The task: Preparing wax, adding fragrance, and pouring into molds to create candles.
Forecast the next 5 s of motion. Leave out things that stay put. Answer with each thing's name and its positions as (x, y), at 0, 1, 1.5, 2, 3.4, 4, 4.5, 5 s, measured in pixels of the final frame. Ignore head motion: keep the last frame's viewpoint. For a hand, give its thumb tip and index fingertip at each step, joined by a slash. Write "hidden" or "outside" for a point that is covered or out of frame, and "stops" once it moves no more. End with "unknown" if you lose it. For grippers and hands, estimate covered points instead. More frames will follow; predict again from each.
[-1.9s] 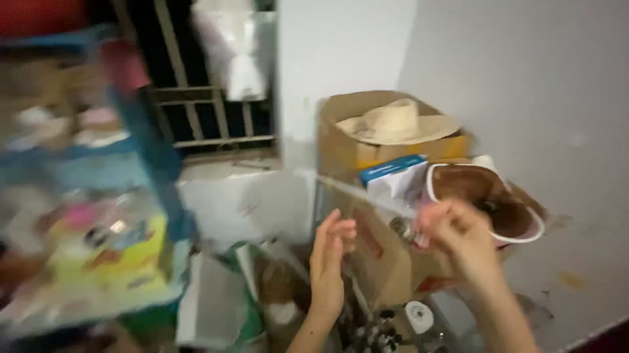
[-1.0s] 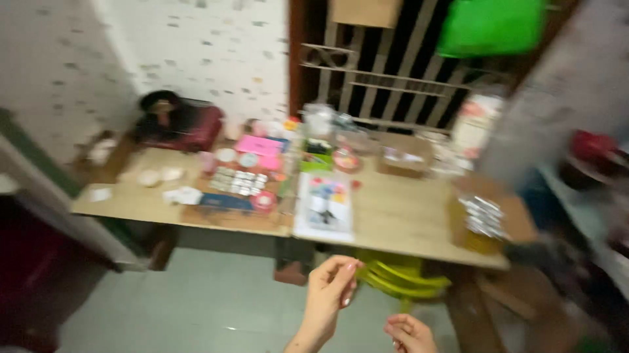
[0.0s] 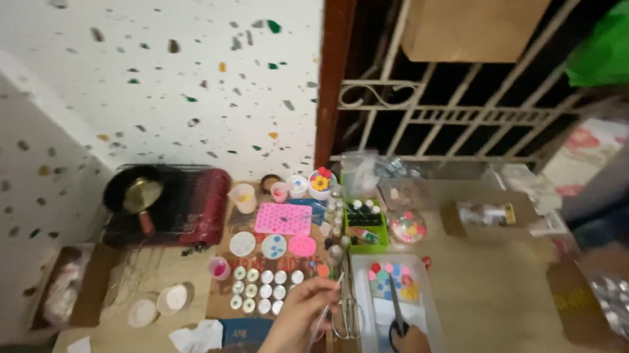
clear plastic pipette: (325, 310) (330, 323) (304, 339) (333, 342) (330, 312) (321, 302) (314, 295) (231, 263)
black-handled scissors: (397, 316) hidden hidden outside hidden hidden (467, 312) (467, 312)
small plastic cup of pink wax: (219, 268) (219, 268) (219, 268) (219, 268) (219, 268) (218, 266) (210, 253) (172, 238)
left hand: (331, 293)/(334, 287) (355, 312)/(367, 293) (345, 326)/(369, 324) (349, 326)/(355, 320) (294, 304)/(298, 302) (241, 284)/(211, 266) (235, 264)/(217, 240) (203, 248)/(201, 221)

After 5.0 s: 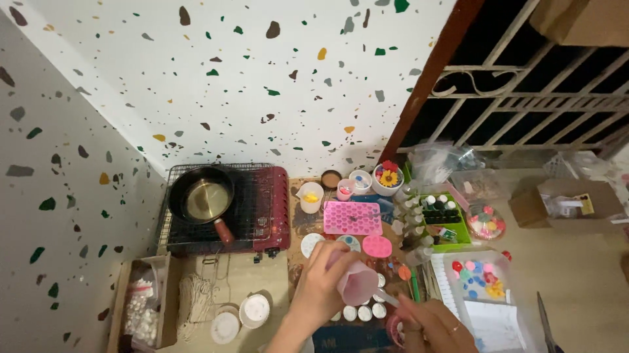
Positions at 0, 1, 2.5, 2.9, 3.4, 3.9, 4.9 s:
clear plastic pipette: (392, 301) (393, 265) (402, 259) (401, 259) stops
small plastic cup of pink wax: (357, 283) (368, 260) (354, 233) stops
left hand: (354, 284)/(360, 256) (366, 261)/(370, 237) (356, 238)/(355, 216) stops
right hand: (405, 317)/(400, 301) (400, 278)/(401, 265) (412, 267)/(411, 264) (407, 268)/(403, 265) (404, 270)/(406, 264) (404, 267)/(403, 263) (405, 264)/(403, 261)

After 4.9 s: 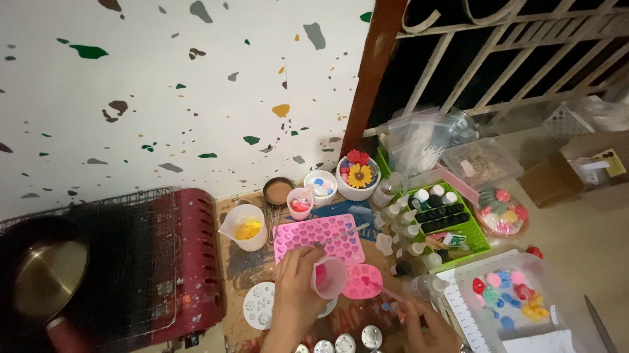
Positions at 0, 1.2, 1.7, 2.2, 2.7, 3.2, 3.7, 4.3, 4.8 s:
clear plastic pipette: (395, 296) (402, 299) (379, 311) (376, 304) (401, 294) (391, 300) (389, 299) (388, 306) (377, 307)
small plastic cup of pink wax: (328, 277) (330, 280) (349, 294) (351, 294) (316, 275) (321, 279) (323, 278) (338, 284) (348, 292)
left hand: (330, 285)/(325, 255) (334, 288)/(327, 258) (344, 287)/(346, 267) (345, 285)/(348, 266) (308, 291)/(311, 254) (317, 287)/(316, 256) (319, 285)/(318, 254) (336, 279)/(333, 258) (345, 286)/(344, 264)
right hand: (410, 310)/(405, 304) (439, 322)/(432, 313) (400, 328)/(398, 316) (391, 319)/(393, 309) (426, 314)/(424, 303) (392, 307)/(388, 298) (390, 305)/(385, 298) (413, 325)/(410, 312) (388, 321)/(386, 310)

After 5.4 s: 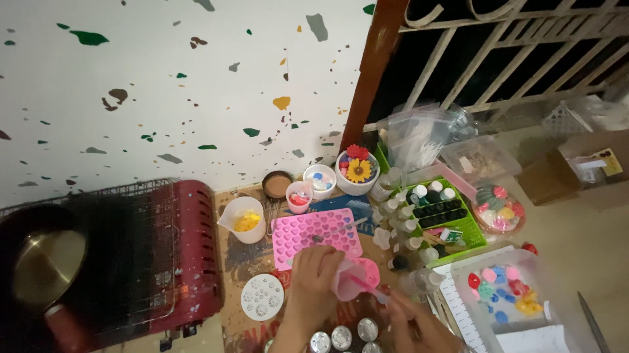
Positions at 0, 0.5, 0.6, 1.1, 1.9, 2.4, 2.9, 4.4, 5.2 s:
clear plastic pipette: (377, 294) (396, 300) (396, 299) (394, 299) (389, 297) (389, 296) (391, 296) (371, 296) (398, 275)
small plastic cup of pink wax: (349, 279) (330, 276) (330, 276) (332, 276) (332, 276) (333, 277) (334, 276) (345, 284) (311, 266)
left hand: (342, 271)/(343, 254) (322, 280)/(327, 254) (321, 281)/(326, 254) (330, 283)/(328, 253) (330, 282)/(328, 253) (327, 280)/(328, 253) (331, 284)/(328, 253) (338, 278)/(341, 258) (302, 273)/(304, 244)
right hand: (395, 310)/(395, 297) (416, 314)/(416, 308) (412, 315)/(412, 307) (403, 310)/(401, 302) (402, 307)/(397, 299) (402, 307)/(401, 299) (406, 309)/(405, 302) (379, 308)/(382, 296) (429, 288)/(424, 283)

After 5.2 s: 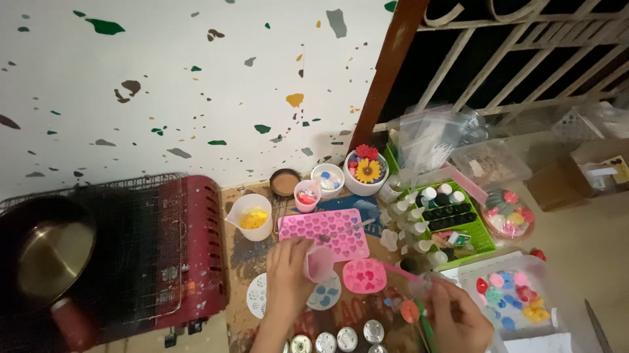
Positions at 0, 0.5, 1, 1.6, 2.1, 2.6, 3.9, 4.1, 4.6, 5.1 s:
clear plastic pipette: (407, 276) (397, 301) (400, 286) (390, 295) (390, 294) (389, 293) (389, 293) (390, 291) (404, 297) (406, 295)
small plastic cup of pink wax: (318, 263) (320, 266) (321, 267) (323, 267) (322, 265) (323, 266) (323, 266) (324, 266) (333, 272) (351, 279)
left hand: (309, 270)/(312, 240) (314, 273)/(314, 243) (314, 274)/(315, 245) (311, 274)/(315, 245) (315, 272)/(316, 243) (317, 273)/(316, 244) (316, 274)/(317, 243) (315, 275)/(317, 244) (330, 274)/(329, 249) (345, 278)/(345, 254)
right hand: (438, 290)/(434, 284) (410, 312)/(408, 302) (412, 295)/(408, 286) (390, 298)/(390, 290) (392, 298)/(391, 290) (393, 297)/(391, 291) (395, 299)/(390, 289) (395, 296)/(392, 288) (437, 309)/(428, 300) (411, 309)/(409, 292)

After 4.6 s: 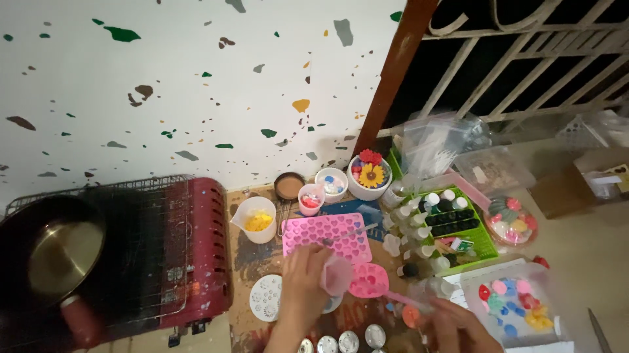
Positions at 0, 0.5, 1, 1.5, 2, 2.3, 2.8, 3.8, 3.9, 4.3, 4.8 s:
clear plastic pipette: (405, 301) (407, 299) (406, 315) (426, 329) outside outside (429, 339) (393, 298) (393, 295) (372, 289) (368, 301)
small plastic cup of pink wax: (335, 276) (353, 282) (356, 293) (379, 340) outside (392, 347) (382, 317) (268, 281) (260, 281) (248, 287) (246, 286)
left hand: (332, 278)/(331, 252) (347, 281)/(348, 258) (353, 283)/(353, 262) (387, 318)/(376, 294) (388, 330)/(393, 305) (383, 312)/(387, 286) (379, 297)/(379, 267) (277, 278)/(258, 252) (269, 280)/(250, 254) (263, 283)/(239, 260) (260, 284)/(237, 260)
right hand: (438, 314)/(429, 305) (412, 312)/(410, 296) (444, 345)/(438, 325) outside/(449, 333) outside outside outside/(450, 341) (414, 307)/(404, 296) (408, 301)/(401, 293) (388, 297)/(386, 291) (386, 309)/(384, 299)

